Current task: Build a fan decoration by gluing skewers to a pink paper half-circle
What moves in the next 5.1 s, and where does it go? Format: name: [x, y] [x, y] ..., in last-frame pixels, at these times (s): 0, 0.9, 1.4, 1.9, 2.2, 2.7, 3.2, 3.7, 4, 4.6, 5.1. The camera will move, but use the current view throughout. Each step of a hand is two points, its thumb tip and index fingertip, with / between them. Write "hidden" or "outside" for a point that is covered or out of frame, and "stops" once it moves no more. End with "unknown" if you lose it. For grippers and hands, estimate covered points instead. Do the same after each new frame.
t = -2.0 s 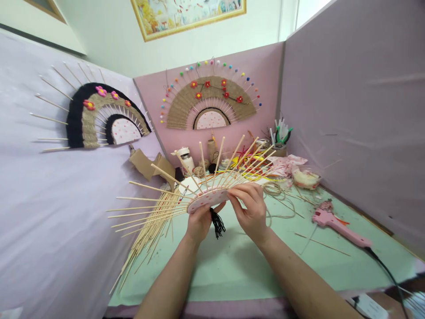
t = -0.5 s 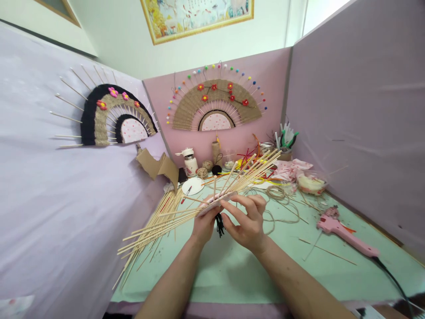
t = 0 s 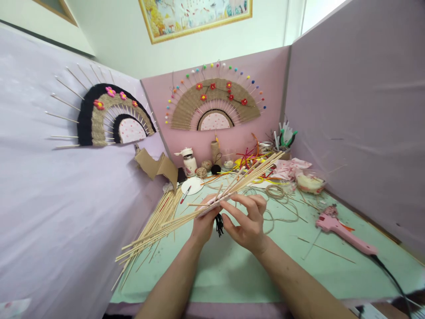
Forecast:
pink half-circle fan with skewers and black tassel: [214, 203] [209, 195] [212, 196] [213, 198] [214, 197] [213, 198] [214, 199] [214, 199] [211, 195] [207, 191] [208, 191]
left hand: [220, 206]/[217, 195] [209, 201]/[209, 191] [212, 203]/[213, 192] [214, 203]/[213, 192] [214, 203]/[213, 192] [215, 204]/[214, 194] [216, 203]/[215, 194] [217, 204]/[215, 194] [210, 200]/[210, 191] [202, 197]/[202, 189] [203, 197]/[203, 189]
right hand: [225, 211]/[221, 203] [231, 207]/[228, 195] [234, 201]/[230, 189] [234, 201]/[230, 191] [234, 201]/[232, 189] [232, 203]/[228, 191] [228, 210]/[225, 195] [226, 213]/[225, 197] [235, 208]/[239, 195] [234, 198]/[229, 188] [233, 200]/[230, 189]

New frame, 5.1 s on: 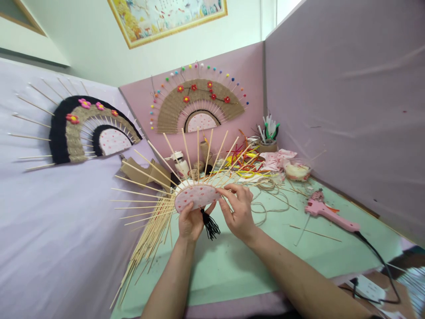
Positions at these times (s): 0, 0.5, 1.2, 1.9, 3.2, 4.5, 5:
pink hot glue gun: [328, 215] [328, 215] [328, 215] [328, 215] [328, 215] [328, 215] [342, 198]
long jute twine: [268, 196] [267, 197] [253, 199] stops
thin pale stick: [318, 155] [318, 155] [316, 162] [322, 146] hidden hidden hidden
right hand: [222, 199]/[218, 189] [220, 199]/[220, 202] [314, 159]/[316, 158] [328, 137]/[322, 145] [371, 248]/[345, 267] [320, 202]/[328, 198] [339, 201]/[339, 200]

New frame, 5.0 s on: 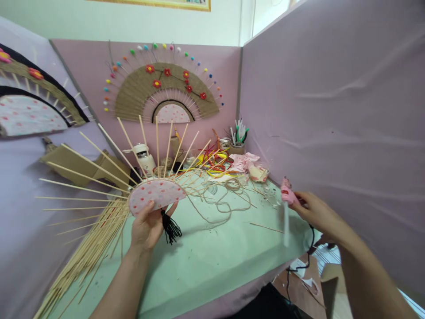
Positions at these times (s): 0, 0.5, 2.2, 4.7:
pink half-circle fan with skewers and black tassel: [155, 192] [157, 194] [179, 191] [182, 200]
pink hot glue gun: [292, 198] [271, 217] [249, 250] [241, 241]
left hand: [157, 202]/[154, 195] [159, 203]/[153, 197] [178, 193]/[178, 191] [182, 203]/[182, 197]
right hand: [289, 201]/[289, 200] [253, 222]/[243, 213] [234, 250]/[220, 222] [231, 246]/[216, 229]

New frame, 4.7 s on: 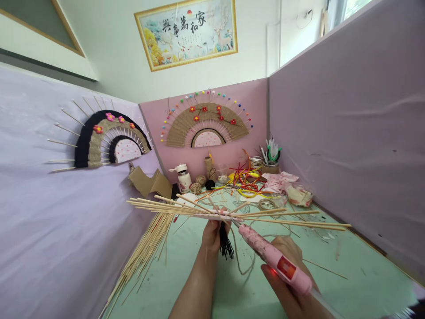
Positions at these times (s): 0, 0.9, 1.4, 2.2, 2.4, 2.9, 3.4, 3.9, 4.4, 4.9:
pink half-circle fan with skewers and black tassel: [216, 215] [215, 214] [213, 212] [213, 212] [212, 210] [209, 201] [204, 205] [212, 206] stops
pink hot glue gun: [274, 258] [279, 254] [280, 254] [281, 253] [278, 249] [317, 241] [334, 254] stops
long jute twine: [252, 232] [252, 232] [252, 232] [252, 232] [252, 232] [252, 232] [252, 232] [278, 212] [276, 213] [275, 213]
left hand: [217, 217]/[216, 212] [214, 213]/[215, 210] [212, 211]/[214, 205] [211, 210]/[214, 207] [211, 209]/[214, 207] [208, 206]/[215, 200] [206, 210]/[203, 205] [211, 212]/[207, 207] stops
right hand: [265, 265]/[249, 245] [270, 260]/[256, 244] [270, 260]/[259, 249] [271, 260]/[256, 245] [269, 256]/[259, 237] [322, 245]/[323, 251] [234, 232]/[239, 222] [248, 206]/[243, 206] [245, 211]/[239, 209] [243, 214]/[238, 215]

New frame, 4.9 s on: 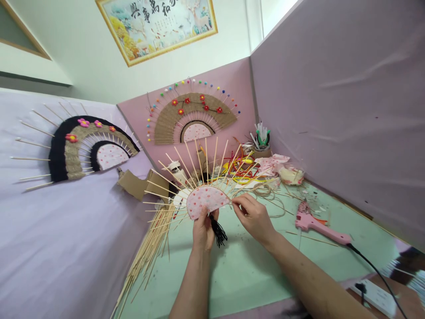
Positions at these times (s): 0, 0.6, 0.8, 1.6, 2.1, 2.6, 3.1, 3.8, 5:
pink half-circle fan with skewers and black tassel: [207, 198] [207, 200] [207, 200] [207, 207] [207, 207] [211, 209] [215, 210] [205, 205] [222, 198]
left hand: [206, 204]/[203, 201] [206, 204]/[203, 201] [205, 205]/[202, 202] [209, 212]/[205, 206] [209, 213]/[206, 207] [214, 214]/[211, 206] [216, 215]/[213, 207] [206, 210]/[204, 205] [213, 205]/[217, 204]
right hand: [235, 203]/[230, 205] [234, 205]/[228, 206] [234, 207]/[229, 207] [230, 220]/[229, 198] [231, 219]/[229, 199] [231, 221]/[230, 201] [232, 222]/[234, 202] [242, 218]/[248, 209] [236, 202]/[230, 200]

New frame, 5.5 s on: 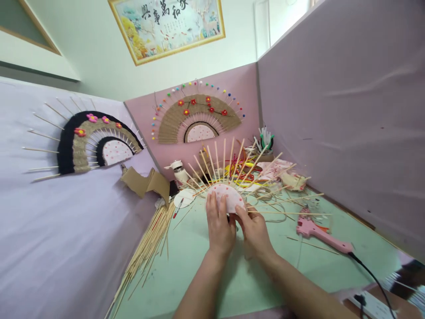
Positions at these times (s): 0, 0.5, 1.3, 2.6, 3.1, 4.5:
pink half-circle fan with skewers and black tassel: [225, 195] [211, 192] [186, 186] [184, 161] [201, 156] [211, 157]
pink hot glue gun: [321, 236] [321, 236] [321, 236] [294, 185] [237, 194] [238, 198]
right hand: [236, 204]/[232, 199] [199, 225]/[200, 212] [224, 235]/[220, 222] [292, 193]/[282, 190] [234, 206]/[223, 204] [236, 209]/[228, 205]

